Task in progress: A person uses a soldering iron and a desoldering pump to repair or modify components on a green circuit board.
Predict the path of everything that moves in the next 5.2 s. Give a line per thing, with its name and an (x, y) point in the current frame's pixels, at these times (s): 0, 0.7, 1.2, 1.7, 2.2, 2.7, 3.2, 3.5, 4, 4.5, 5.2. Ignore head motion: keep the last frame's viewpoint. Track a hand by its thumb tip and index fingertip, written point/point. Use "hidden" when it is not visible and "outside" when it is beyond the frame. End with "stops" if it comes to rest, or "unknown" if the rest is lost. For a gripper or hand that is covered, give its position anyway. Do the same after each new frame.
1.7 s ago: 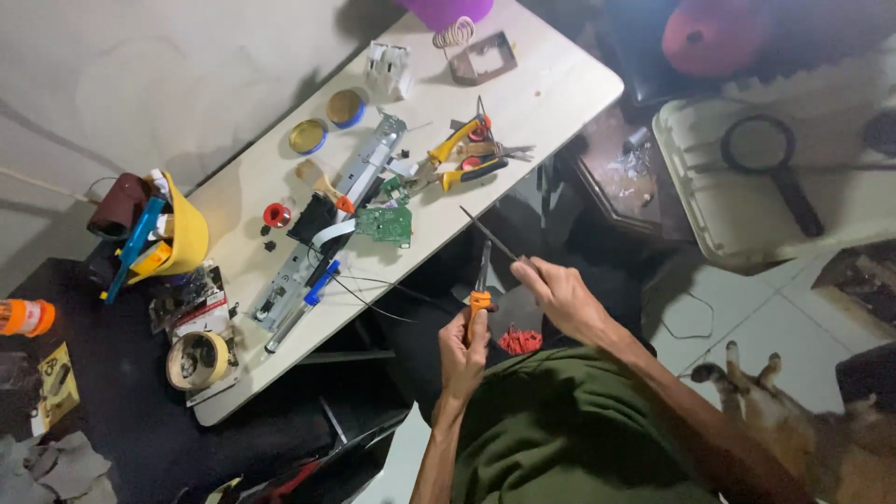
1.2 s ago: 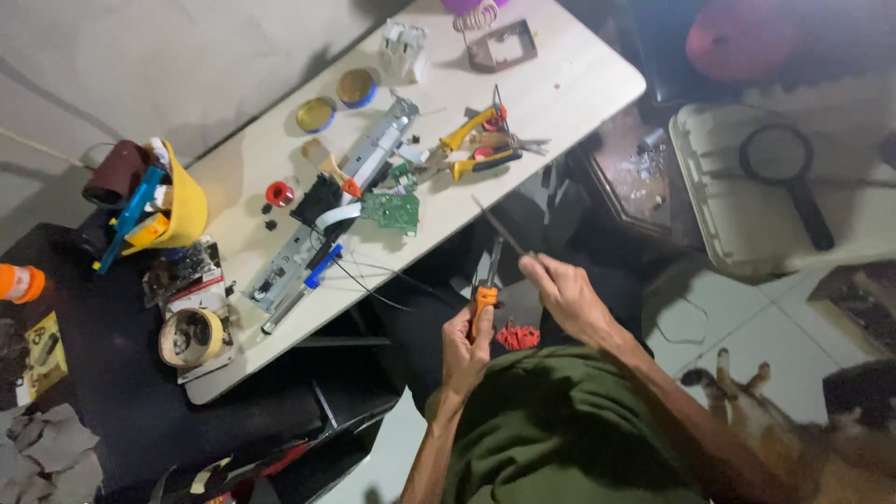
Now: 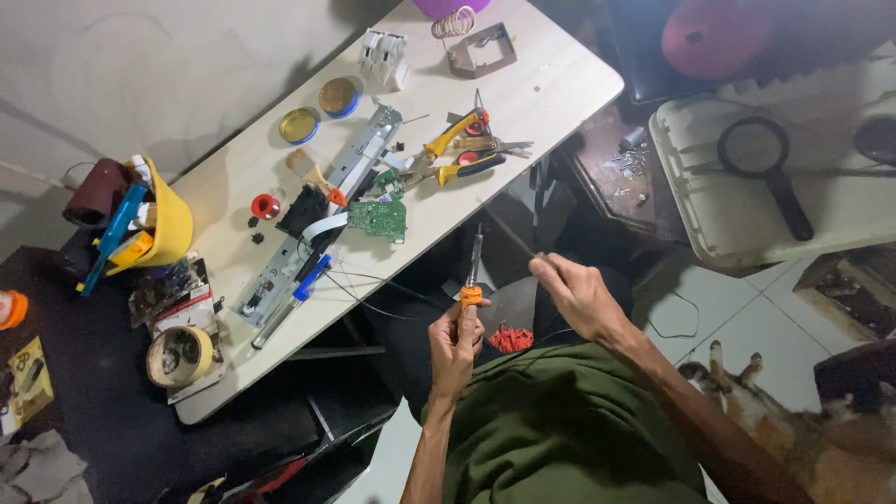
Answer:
orange-handled soldering iron: (470, 294) (469, 290) (472, 294) (489, 306) (475, 295) (468, 292) (492, 296) (469, 287) stops
thin metal file: (514, 237) (502, 251) (498, 246) (511, 210) (502, 240) (493, 248) (484, 250) (519, 227) (503, 241) (521, 226) (496, 235)
left hand: (473, 308)/(492, 310) (475, 309)/(474, 304) (480, 311)/(481, 312) (490, 318)/(497, 326) (477, 310)/(493, 309) (470, 304)/(491, 314) (493, 312)/(510, 326) (475, 310)/(488, 315) (500, 319)/(519, 316) (470, 302)/(495, 307) (471, 299)/(496, 306)
right hand: (534, 263)/(550, 291) (523, 274)/(538, 297) (519, 270)/(535, 295) (530, 239)/(539, 271) (528, 263)/(548, 292) (516, 269)/(539, 296) (513, 271)/(526, 294) (540, 260)/(548, 288) (518, 261)/(541, 289) (547, 257)/(560, 286) (519, 255)/(540, 284)

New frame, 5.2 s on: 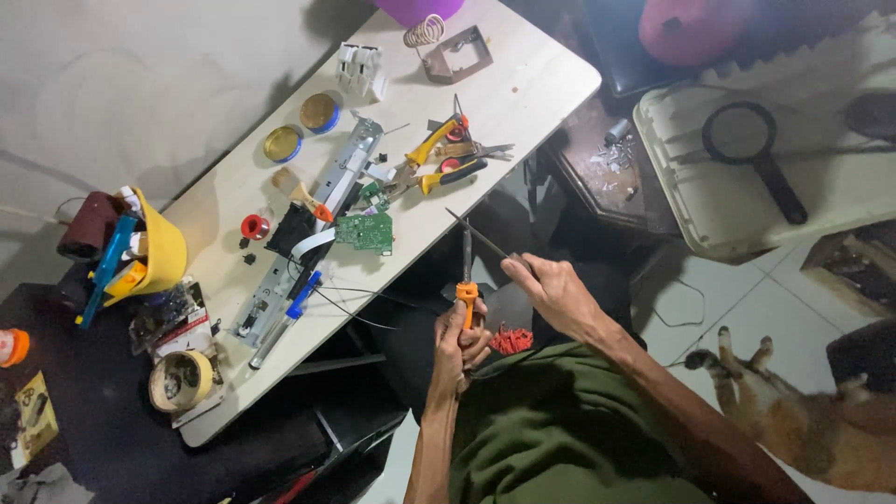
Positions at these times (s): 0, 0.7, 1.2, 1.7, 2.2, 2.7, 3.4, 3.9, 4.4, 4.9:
thin metal file: (483, 239) (476, 231) (473, 230) (506, 209) (490, 240) (489, 253) (481, 244) (477, 245) (478, 242) (512, 227)
right hand: (507, 258)/(531, 285) (504, 258)/(528, 285) (500, 261)/(519, 286) (531, 242)/(543, 269) (519, 264)/(546, 287) (513, 277)/(542, 296) (503, 266)/(528, 291) (500, 266)/(525, 291) (500, 264)/(525, 291) (538, 253)/(556, 280)

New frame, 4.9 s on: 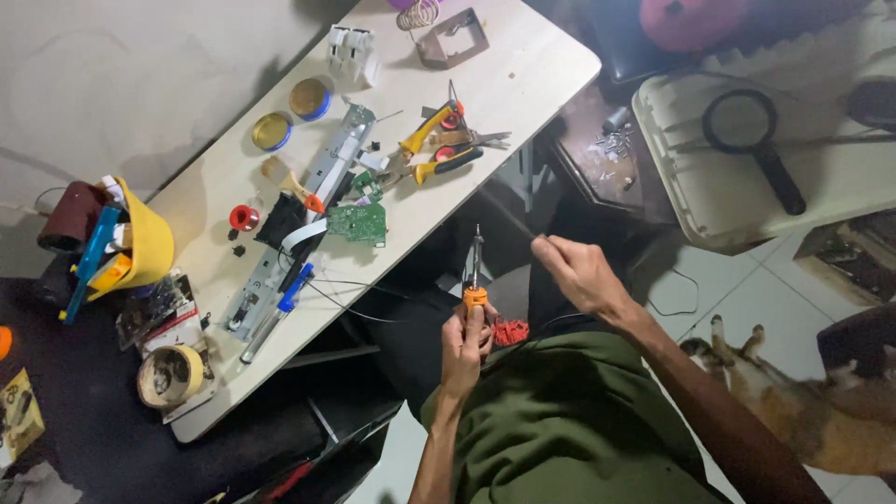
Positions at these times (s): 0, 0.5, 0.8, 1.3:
thin metal file: (511, 220) (492, 239) (507, 216) (492, 240)
right hand: (538, 246)/(556, 274) (514, 255)/(539, 285) (531, 250)/(550, 275) (517, 265)/(544, 286)

